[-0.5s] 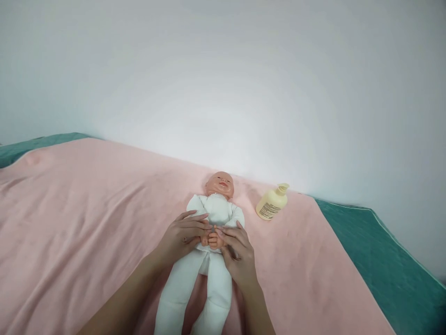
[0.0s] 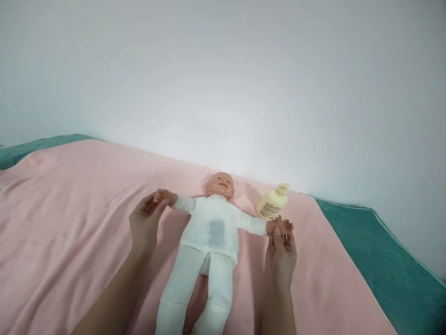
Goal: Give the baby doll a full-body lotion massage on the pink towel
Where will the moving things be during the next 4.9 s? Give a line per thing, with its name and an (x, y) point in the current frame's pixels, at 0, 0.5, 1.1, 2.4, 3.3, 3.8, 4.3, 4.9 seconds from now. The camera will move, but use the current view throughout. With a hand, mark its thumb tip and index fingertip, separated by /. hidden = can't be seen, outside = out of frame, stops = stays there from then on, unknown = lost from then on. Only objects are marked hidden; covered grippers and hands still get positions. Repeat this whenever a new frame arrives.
left hand: (166, 201)/(161, 194) (152, 199)/(152, 196) (203, 236)/(211, 235) (157, 199)/(156, 199) (204, 237)/(212, 236) (149, 200)/(152, 199) (157, 197)/(158, 196) (202, 235)/(213, 236)
right hand: (275, 228)/(281, 219) (280, 230)/(281, 226) (226, 244)/(221, 235) (280, 229)/(279, 226) (221, 247)/(221, 238) (287, 232)/(284, 226) (283, 229)/(281, 222) (224, 245)/(218, 234)

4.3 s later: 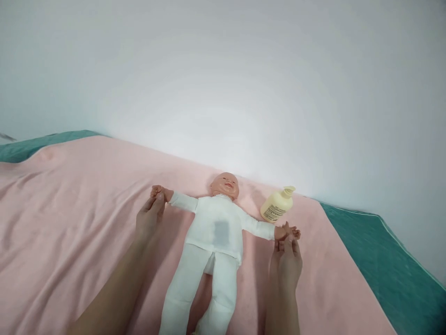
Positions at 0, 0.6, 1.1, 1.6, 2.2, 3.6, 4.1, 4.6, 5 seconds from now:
left hand: (163, 195)/(164, 194) (208, 234)/(218, 236) (194, 213)/(193, 204) (158, 196)/(161, 195) (202, 174)/(202, 178) (180, 215)/(165, 198) (177, 242)/(179, 236) (197, 194)/(191, 181) (209, 178)/(206, 182)
right hand: (289, 232)/(286, 225) (229, 246)/(224, 235) (261, 232)/(267, 220) (287, 236)/(284, 231) (260, 194)/(255, 188) (255, 239)/(265, 226) (242, 271)/(253, 248) (266, 221)/(268, 211) (252, 189)/(246, 191)

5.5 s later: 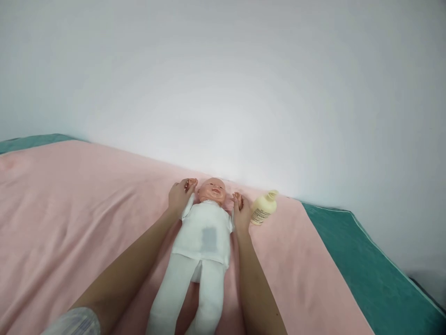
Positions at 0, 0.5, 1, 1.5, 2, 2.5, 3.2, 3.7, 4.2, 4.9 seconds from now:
left hand: (194, 183)/(192, 182) (182, 206)/(176, 193) (157, 254)/(161, 246) (153, 246)/(152, 230) (180, 185)/(178, 178) (191, 185)/(192, 184) (177, 198)/(159, 184) (146, 252)/(145, 237) (146, 246)/(143, 229) (179, 180)/(182, 181)
right hand: (236, 197)/(236, 194) (240, 228)/(245, 219) (231, 279)/(239, 259) (240, 267)/(244, 249) (244, 198)/(241, 192) (232, 193)/(232, 194) (237, 212)/(239, 203) (236, 268)/(247, 250) (240, 267)/(247, 248) (246, 198)/(241, 197)

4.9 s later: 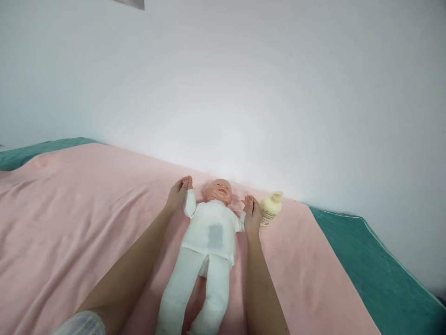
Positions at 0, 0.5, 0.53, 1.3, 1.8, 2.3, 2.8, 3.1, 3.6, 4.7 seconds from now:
left hand: (189, 180)/(191, 181) (199, 186)/(200, 190) (199, 185)/(199, 188) (173, 203)/(163, 193) (154, 236)/(149, 226) (153, 205)/(152, 208) (154, 201)/(155, 201) stops
right hand: (252, 198)/(247, 198) (245, 195)/(239, 196) (246, 195)/(241, 196) (253, 231)/(261, 222) (251, 267)/(262, 251) (274, 239)/(271, 240) (278, 239)/(274, 236) (276, 240)/(276, 236) (278, 239)/(274, 240) (277, 240)/(277, 239)

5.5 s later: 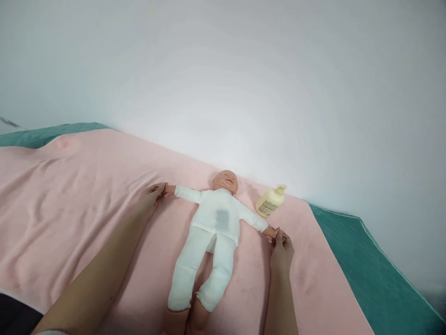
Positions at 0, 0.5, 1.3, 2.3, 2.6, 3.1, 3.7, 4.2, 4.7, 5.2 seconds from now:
left hand: (165, 184)/(168, 184) (170, 188)/(168, 184) (169, 187)/(169, 183) (169, 187)/(168, 183) (168, 187)/(168, 184) (163, 184)/(167, 185) (161, 188)/(152, 179) (161, 282)/(161, 273) outside/(168, 328) (165, 320)/(179, 305)
right hand: (279, 228)/(275, 229) (273, 226)/(275, 229) (274, 227)/(277, 227) (274, 227)/(276, 229) (276, 227)/(274, 231) (276, 227)/(277, 226) (279, 227)/(278, 228) (278, 228)/(276, 229) (279, 228)/(279, 229) (273, 221)/(277, 215)

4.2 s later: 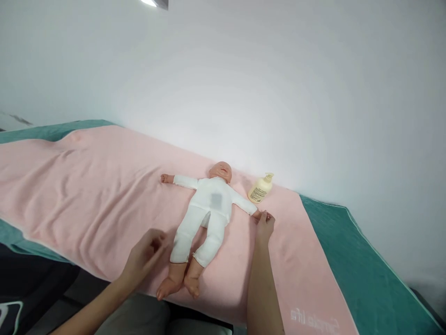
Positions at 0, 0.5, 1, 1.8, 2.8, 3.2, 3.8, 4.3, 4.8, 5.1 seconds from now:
left hand: (166, 243)/(165, 238) (166, 292)/(171, 274) (169, 264)/(179, 251) (197, 197)/(197, 187) (167, 285)/(180, 270) (181, 235)/(186, 221) (202, 198)/(203, 190) (174, 270)/(186, 254) (173, 288)/(188, 273) (173, 275)/(187, 257)
right hand: (265, 210)/(265, 212) (266, 209)/(267, 212) (259, 201)/(264, 198) (235, 204)/(237, 197) (264, 205)/(264, 211) (249, 203)/(256, 198) (227, 207)/(222, 199) (264, 206)/(265, 208) (265, 207)/(263, 212) (263, 205)/(267, 207)

